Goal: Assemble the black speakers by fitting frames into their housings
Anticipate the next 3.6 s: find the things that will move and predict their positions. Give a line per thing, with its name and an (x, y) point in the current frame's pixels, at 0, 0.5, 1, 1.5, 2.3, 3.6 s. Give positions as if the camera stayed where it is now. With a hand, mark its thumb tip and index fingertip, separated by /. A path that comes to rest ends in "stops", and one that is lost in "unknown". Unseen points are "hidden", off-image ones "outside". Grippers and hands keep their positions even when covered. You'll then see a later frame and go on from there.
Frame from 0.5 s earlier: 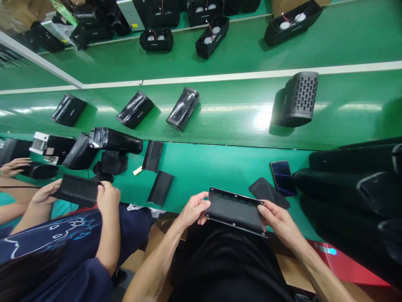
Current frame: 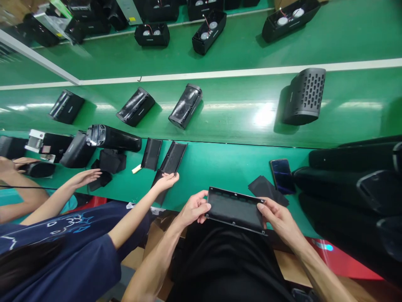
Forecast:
black curved grille frame: (236, 210) (236, 210) (236, 210) (236, 208) (236, 205) (227, 192)
left hand: (212, 205)/(211, 201) (212, 208)/(211, 201) (211, 206)/(211, 200) (211, 205)/(212, 199) (211, 201)/(213, 197) (202, 195)/(210, 183)
right hand: (257, 203)/(252, 203) (256, 205)/(252, 200) (256, 205)/(252, 199) (257, 203)/(252, 197) (256, 199)/(253, 200) (251, 193)/(254, 205)

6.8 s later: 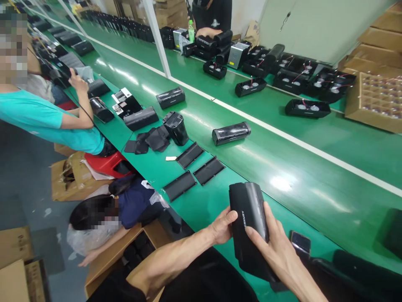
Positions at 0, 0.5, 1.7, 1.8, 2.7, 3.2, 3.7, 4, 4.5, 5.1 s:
black curved grille frame: hidden hidden (268, 254) (269, 255) (291, 258) (298, 265) (265, 255) (269, 252) (264, 246) (338, 177)
black speaker housing: (251, 228) (256, 223) (256, 248) (258, 249) (269, 248) (276, 256) (256, 250) (259, 249) (262, 243) (327, 178)
left hand: (236, 214)/(247, 207) (239, 209)/(244, 205) (232, 223)/(230, 215) (232, 223)/(229, 216) (239, 237)/(239, 212) (228, 244)/(228, 215) (228, 224)/(219, 221) (227, 222)/(221, 223) (227, 213)/(227, 212) (212, 159)/(211, 157)

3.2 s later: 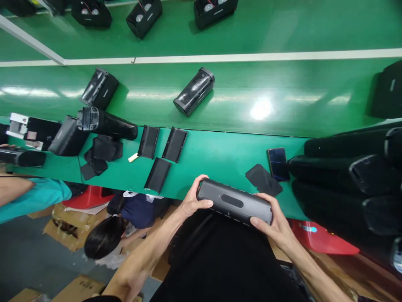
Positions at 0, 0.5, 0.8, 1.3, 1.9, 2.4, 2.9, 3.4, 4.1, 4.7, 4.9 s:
black curved grille frame: (231, 216) (226, 206) (227, 202) (220, 200) (281, 77) (327, 72) stops
black speaker housing: (234, 202) (226, 200) (227, 199) (221, 190) (274, 83) (323, 69) stops
black curved grille frame: (175, 144) (175, 144) (175, 144) (175, 144) (176, 148) (200, 154) (226, 176) (230, 183) stops
left hand: (213, 203)/(208, 177) (214, 183)/(210, 183) (213, 182)/(211, 184) (208, 175)/(210, 173) (173, 135)/(172, 133) (187, 147)/(185, 143) (210, 174)/(207, 168) (211, 176)/(206, 181) (208, 180)/(205, 183) (207, 183)/(204, 186) (207, 183)/(204, 186)
right hand: (252, 215)/(257, 195) (247, 193)/(247, 190) (248, 191)/(248, 191) (249, 197)/(250, 186) (283, 101)/(274, 107) (225, 163)/(228, 157) (243, 176)/(245, 183) (246, 181)/(247, 187) (248, 179)/(250, 190) stops

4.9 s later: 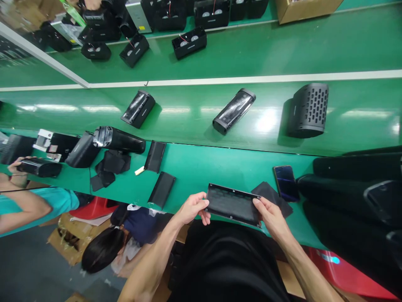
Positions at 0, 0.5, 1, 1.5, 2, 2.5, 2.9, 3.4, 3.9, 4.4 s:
black curved grille frame: (234, 205) (234, 205) (234, 204) (234, 204) (235, 203) (234, 211) (208, 192) (198, 185) (208, 190) (210, 195)
black speaker housing: (234, 111) (234, 111) (234, 111) (234, 111) (234, 111) (234, 111) (251, 111) (241, 130) (223, 162) (185, 232)
left hand: (211, 202)/(208, 204) (211, 202)/(208, 203) (210, 204)/(208, 204) (211, 204)/(209, 203) (211, 202)/(210, 203) (209, 180)/(223, 198) (195, 178)/(224, 193) (184, 176)/(210, 173) (196, 185)/(220, 182) (207, 189)/(226, 183)
right hand: (253, 199)/(255, 209) (253, 199)/(255, 209) (254, 200)/(256, 208) (255, 198)/(254, 205) (259, 197)/(256, 205) (250, 189)/(247, 198) (252, 120)/(256, 125) unknown

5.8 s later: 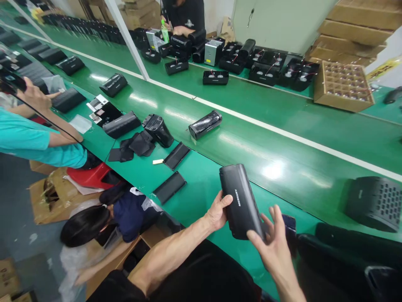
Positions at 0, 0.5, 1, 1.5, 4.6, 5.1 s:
black curved grille frame: hidden (250, 240) (242, 243) (257, 232) (234, 229) (282, 170)
black speaker housing: (242, 202) (252, 231) (241, 238) (248, 230) (238, 225) (277, 171)
left hand: (233, 197)/(235, 192) (223, 210)/(225, 193) unknown
right hand: (244, 224)/(269, 204) (268, 261)/(267, 239) (255, 246)/(251, 240) (256, 245)/(256, 232) (247, 249)/(247, 236) (291, 185)/(284, 182)

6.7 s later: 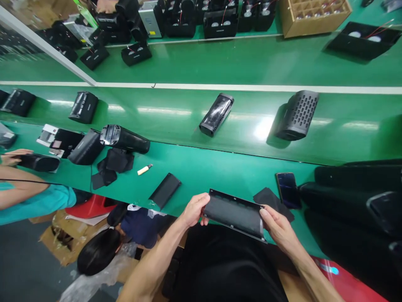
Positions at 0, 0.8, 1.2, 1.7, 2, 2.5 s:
black curved grille frame: (234, 214) (238, 217) stops
left hand: (212, 195)/(210, 203) (215, 208)/(214, 211) (217, 211)/(214, 211) (219, 214)/(215, 211) stops

